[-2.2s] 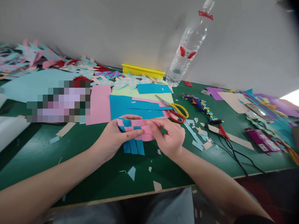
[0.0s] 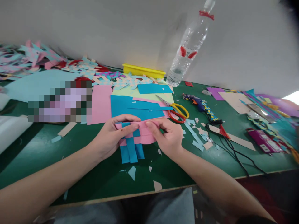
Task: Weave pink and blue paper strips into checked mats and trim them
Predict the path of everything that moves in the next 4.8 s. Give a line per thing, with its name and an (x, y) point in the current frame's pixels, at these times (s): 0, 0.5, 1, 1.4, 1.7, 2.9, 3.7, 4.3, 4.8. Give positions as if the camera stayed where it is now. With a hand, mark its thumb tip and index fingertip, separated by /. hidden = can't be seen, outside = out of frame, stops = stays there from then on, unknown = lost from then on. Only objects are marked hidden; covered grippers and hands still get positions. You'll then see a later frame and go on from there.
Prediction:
pink and blue woven paper mat: (134, 136) (137, 135) (137, 134) (137, 132) (138, 130) (139, 128) (136, 132) (134, 133) (130, 135)
left hand: (139, 126)/(137, 122) (136, 120)/(135, 118) (133, 119)/(131, 118) (132, 118)/(129, 115) (131, 114)/(130, 112) (131, 115)/(130, 118) (135, 120)/(134, 120) (135, 120)/(133, 121) (137, 124)/(135, 126)
right hand: (148, 125)/(146, 127) (152, 121)/(151, 126) (152, 120)/(153, 126) (150, 119)/(152, 125) (152, 118)/(153, 124) (154, 116)/(155, 123) (149, 121)/(148, 124) (147, 123)/(149, 128) (143, 127)/(142, 128)

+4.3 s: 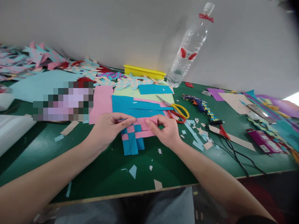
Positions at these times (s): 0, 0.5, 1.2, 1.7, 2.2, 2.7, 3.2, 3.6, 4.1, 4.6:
pink and blue woven paper mat: (135, 132) (132, 134) (140, 122) (141, 122) (141, 120) (142, 119) (141, 120) (136, 121) (132, 117) (133, 116)
left hand: (136, 119)/(134, 121) (138, 123)/(136, 125) (130, 112)/(131, 115) (133, 116)/(132, 119) (131, 113)/(132, 117) (137, 121)/(136, 126) (141, 122)/(140, 123) (142, 123)/(142, 123) (140, 121)/(140, 120) (139, 121)/(139, 119)
right hand: (148, 122)/(150, 127) (145, 126)/(143, 127) (154, 114)/(159, 123) (156, 112)/(161, 122) (155, 113)/(165, 122) (158, 111)/(166, 122) (155, 112)/(161, 122) (150, 117)/(151, 118) (147, 118)/(147, 125) (153, 119)/(159, 110)

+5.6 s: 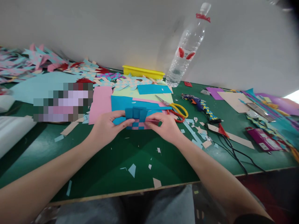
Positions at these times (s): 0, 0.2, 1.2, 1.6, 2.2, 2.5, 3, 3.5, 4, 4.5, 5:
pink and blue woven paper mat: (139, 121) (139, 121) (139, 122) (141, 122) (146, 127) (147, 127) (146, 128) (144, 127) (140, 121) (137, 125) (136, 124)
left hand: (134, 119)/(134, 118) (133, 119)/(133, 123) (132, 121)/(131, 127) (136, 123)/(132, 128) (142, 130)/(141, 131) (141, 129)/(139, 132) (144, 130)/(140, 137) (145, 131)/(140, 137) (137, 121)/(125, 130) (139, 126)/(136, 127) (138, 122)/(137, 124)
right hand: (146, 123)/(144, 123) (144, 125)/(142, 122) (141, 127)/(143, 125) (142, 127)/(145, 120) (144, 127)/(144, 126) (143, 127)/(143, 126) (144, 127)/(141, 125) (143, 127)/(141, 126) (147, 121)/(146, 120) (144, 125)/(146, 127) (145, 124)/(143, 124)

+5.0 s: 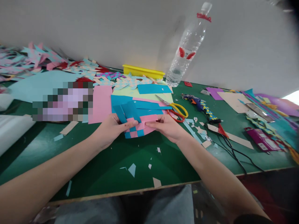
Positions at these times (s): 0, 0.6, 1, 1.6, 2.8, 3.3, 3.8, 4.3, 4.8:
pink and blue woven paper mat: (136, 123) (138, 129) (137, 130) (136, 129) (136, 133) (136, 132) (136, 130) (135, 129) (137, 135)
left hand: (138, 122)/(137, 123) (139, 127)/(135, 130) (137, 128)/(136, 129) (136, 127)/(136, 128) (137, 132)/(136, 133) (136, 131)/(136, 131) (136, 129)/(136, 131) (136, 129)/(134, 128) (139, 136)/(136, 135)
right hand: (145, 124)/(143, 124) (147, 131)/(149, 136) (145, 132)/(145, 130) (159, 121)/(150, 130) (147, 134)/(145, 133) (141, 133)/(141, 130) (150, 128)/(150, 127) unknown

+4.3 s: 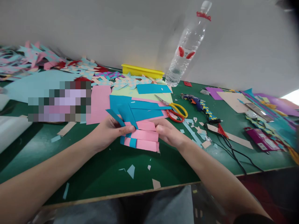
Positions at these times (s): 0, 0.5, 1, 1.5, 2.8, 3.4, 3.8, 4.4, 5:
pink and blue woven paper mat: (134, 130) (136, 136) (137, 128) (137, 124) (136, 121) (133, 126) (134, 125) (134, 124) (135, 128)
left hand: (134, 129)/(133, 129) (138, 137)/(134, 136) (138, 138)/(138, 125) (140, 139)/(140, 127) (140, 134)/(142, 129) (138, 131)/(142, 119) (139, 131)/(138, 127) (138, 129)/(138, 127) (138, 134)/(137, 133)

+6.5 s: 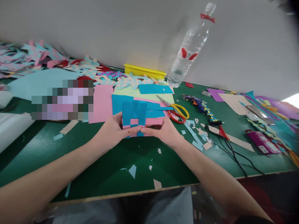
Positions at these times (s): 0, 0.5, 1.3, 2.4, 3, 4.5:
pink and blue woven paper mat: (137, 124) (140, 121) (138, 123) (142, 118) (142, 116) (144, 116)
left hand: (142, 130)/(139, 120) (139, 123)/(137, 123) (140, 124)/(138, 123) (142, 127)/(139, 125) (144, 127)/(139, 134) (142, 129)/(141, 132)
right hand: (143, 131)/(140, 124) (145, 126)/(143, 123) (144, 127)/(140, 123) (145, 124)/(146, 124) (144, 121)/(148, 127) (146, 123)/(145, 122)

